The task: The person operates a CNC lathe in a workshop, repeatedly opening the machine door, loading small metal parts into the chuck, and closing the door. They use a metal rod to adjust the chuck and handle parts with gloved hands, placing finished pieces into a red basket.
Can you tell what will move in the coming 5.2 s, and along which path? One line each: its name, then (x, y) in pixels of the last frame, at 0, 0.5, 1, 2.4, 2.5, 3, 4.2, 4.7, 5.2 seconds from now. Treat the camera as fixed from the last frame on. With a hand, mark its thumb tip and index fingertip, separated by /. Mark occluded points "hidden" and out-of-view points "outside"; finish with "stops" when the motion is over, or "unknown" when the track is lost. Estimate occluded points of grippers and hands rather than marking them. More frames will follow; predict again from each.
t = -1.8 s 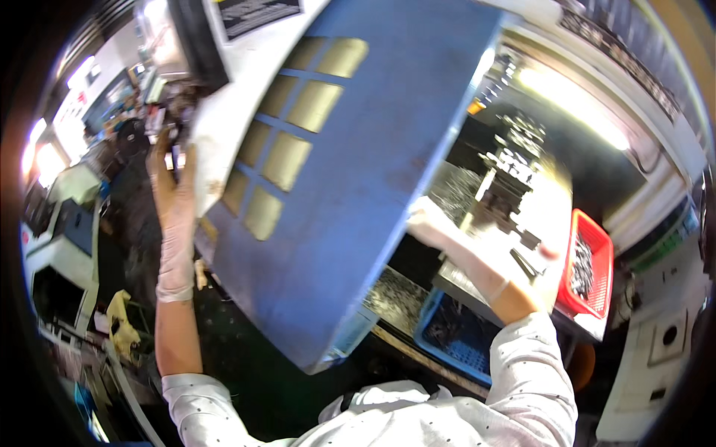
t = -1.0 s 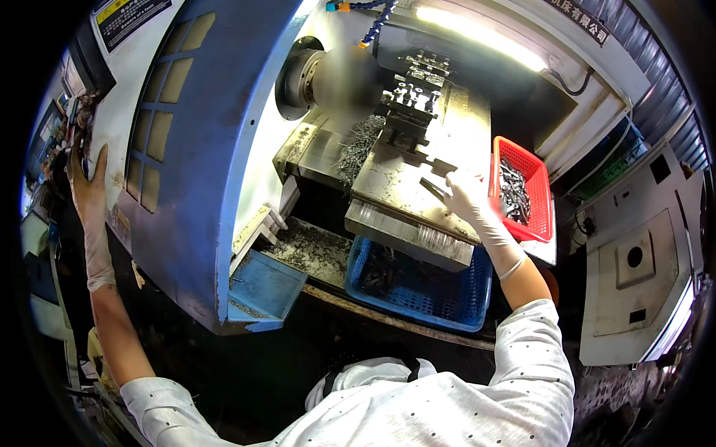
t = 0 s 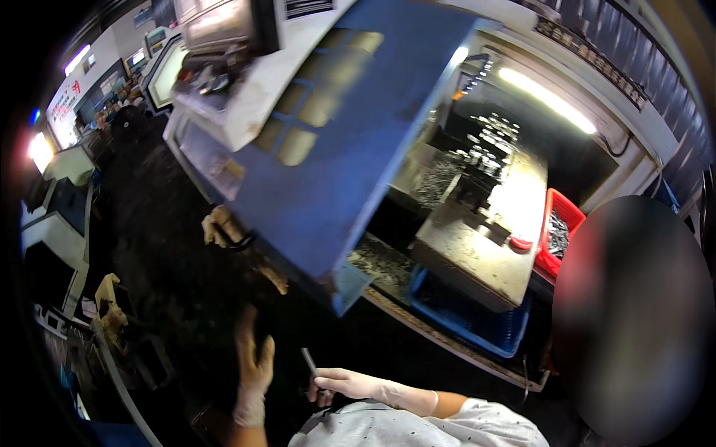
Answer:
metal rod tool: (310, 362) (173, 331) (158, 251) (145, 112) (154, 107) hidden hidden (174, 89) (173, 100)
left hand: (270, 339)/(251, 312) (187, 349)/(172, 337) (161, 259)/(161, 257) (146, 119)/(149, 120) (154, 113)/(156, 115) (164, 106)/(167, 107) (174, 98)/(178, 100) (181, 88)/(182, 88) (176, 99)/(178, 100)
right hand: (316, 378)/(310, 390) (182, 342)/(184, 353) (170, 260)/(167, 264) (172, 106)/(171, 109) (171, 88)/(171, 90) (217, 59)/(216, 62) (195, 78)/(198, 73) (179, 87)/(180, 84) (186, 104)/(186, 104)

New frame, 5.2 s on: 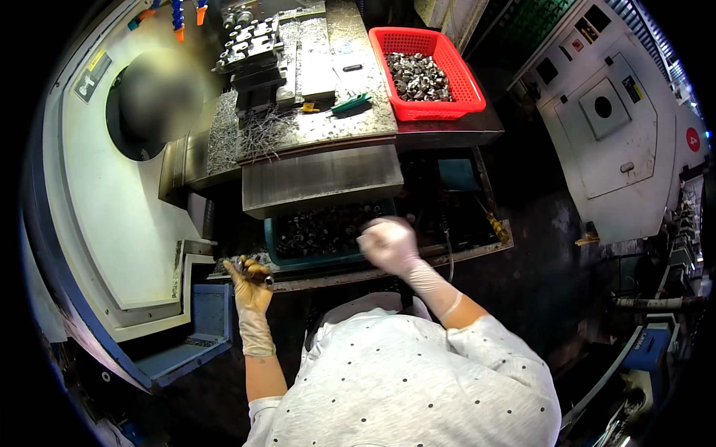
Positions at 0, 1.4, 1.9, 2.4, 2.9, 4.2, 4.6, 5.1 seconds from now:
metal rod tool: (257, 277) (258, 328) (261, 335) (261, 333) (250, 298) (366, 300) (376, 280) (359, 321)
small machined metal part: hidden (195, 102) (197, 95) (203, 104) (289, 325) (379, 299) (333, 317) (344, 313)
air blow gun with hose: (444, 218) (187, 141) (186, 137) (190, 142) hidden (459, 220) stops
left hand: (224, 263)/(241, 259) (233, 312)/(245, 315) (236, 323)/(247, 320) (236, 319)/(245, 315) (217, 283)/(226, 279) (364, 299)/(372, 293) (318, 321)/(333, 312) (330, 319)/(341, 313)
right hand: (366, 238)/(372, 234) (191, 102)/(183, 126) (191, 97)/(182, 122) (195, 113)/(187, 141) (288, 338)/(287, 326) (372, 281)/(366, 291) (382, 295)/(378, 307) (377, 327)/(378, 326)

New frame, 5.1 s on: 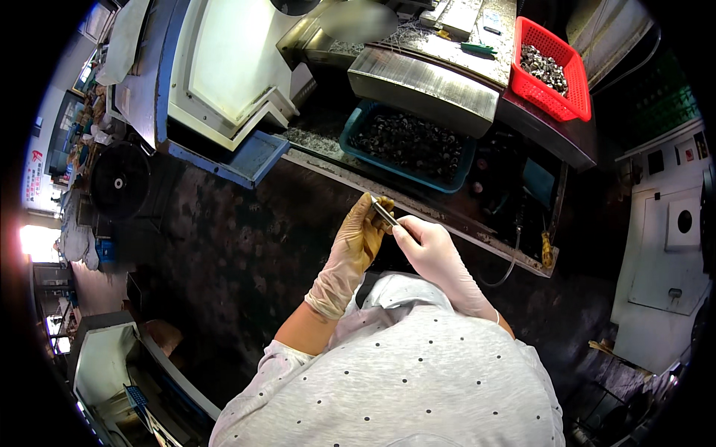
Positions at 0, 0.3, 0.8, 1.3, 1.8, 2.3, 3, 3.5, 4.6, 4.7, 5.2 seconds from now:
metal rod tool: (385, 215) (386, 219) (395, 255) (385, 246) (377, 238) (369, 232) (403, 215) (445, 240) (445, 213) (381, 208) (265, 258)
left hand: (360, 197)/(373, 200) (369, 206)/(372, 207) (384, 229)/(414, 218) (370, 252)/(408, 246) (367, 231)/(394, 215) (378, 226)/(406, 208) (387, 207)/(399, 180) (438, 250)/(436, 240) (439, 212)/(453, 227) (376, 201)/(394, 206) (261, 253)/(273, 253)
right hand: (398, 230)/(398, 234) (399, 224)/(389, 241) (391, 243)/(380, 258) (387, 263)/(382, 257) (361, 242)/(366, 248) (390, 231)/(398, 242) (410, 177)/(390, 212) (451, 246)/(446, 253) (444, 226)/(452, 213) (387, 225)/(390, 204) (410, 157)/(414, 149)

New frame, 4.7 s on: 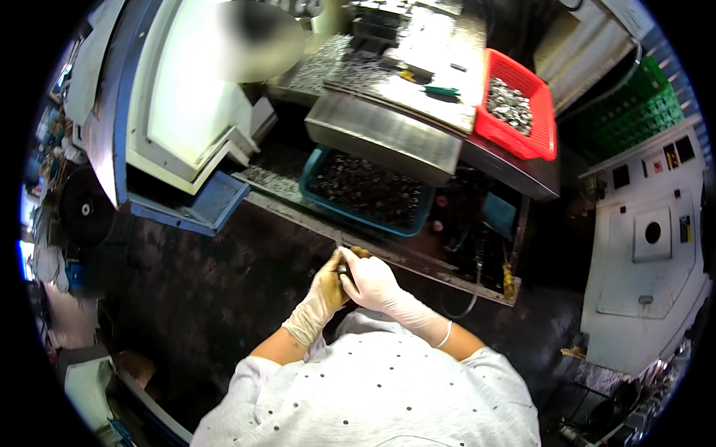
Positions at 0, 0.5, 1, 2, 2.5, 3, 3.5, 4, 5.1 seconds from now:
metal rod tool: (341, 257) (232, 301) (220, 296) hidden hidden hidden hidden hidden hidden
small metal blank: hidden hidden hidden (310, 11) (326, 8) hidden hidden hidden hidden
left hand: (336, 249)/(354, 253) (227, 295)/(239, 295) (216, 285)/(222, 289) (215, 274)/(219, 274) (127, 241)/(126, 230) (62, 113)/(58, 97) (68, 95)/(69, 81) (77, 90)/(64, 81) (200, 344)/(200, 337)
right hand: (348, 275)/(350, 254) (369, 194)/(373, 185) (374, 203)/(372, 198) (305, 15)/(310, 11) (316, 12)/(328, 6) (314, 7)/(330, 7) (327, 9)/(340, 10) (336, 8)/(348, 11) (251, 253)/(245, 261)

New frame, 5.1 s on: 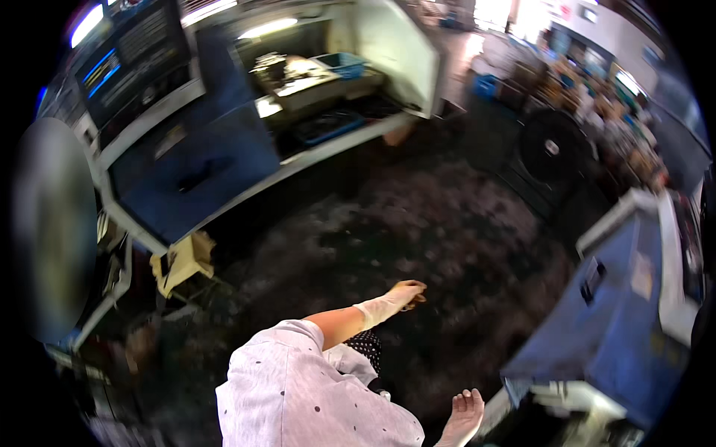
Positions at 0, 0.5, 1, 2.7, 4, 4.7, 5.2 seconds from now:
metal rod tool: hidden (243, 132) (235, 109) outside hidden hidden hidden
left hand: (423, 288)/(427, 287) (263, 136)/(261, 127) (235, 110)/(219, 106) outside (296, 198)/(285, 187) (242, 87)/(235, 82) (219, 84)/(217, 83)
right hand: (479, 404)/(475, 391) (332, 177)/(324, 181) (269, 97)/(266, 99) (213, 291)/(211, 299) (329, 111)/(323, 110) (320, 104)/(315, 103) (326, 103)/(323, 101)

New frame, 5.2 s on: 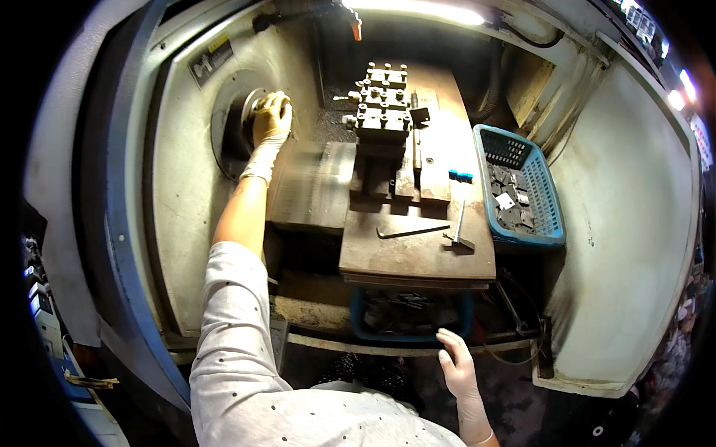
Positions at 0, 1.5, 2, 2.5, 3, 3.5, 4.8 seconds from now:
black hex key: (412, 232) (412, 232) (412, 232) (412, 232) (399, 229) (412, 233) (293, 135)
round lathe chuck with fixture: (258, 117) (264, 124) (264, 124) (264, 124) (270, 118) (274, 123) (267, 119)
right hand: (441, 352)/(442, 336) (475, 351)/(467, 337) (471, 357)/(463, 345) (414, 304)/(407, 287) (389, 226)/(389, 223) (402, 239)/(401, 237) (300, 129)/(297, 137)

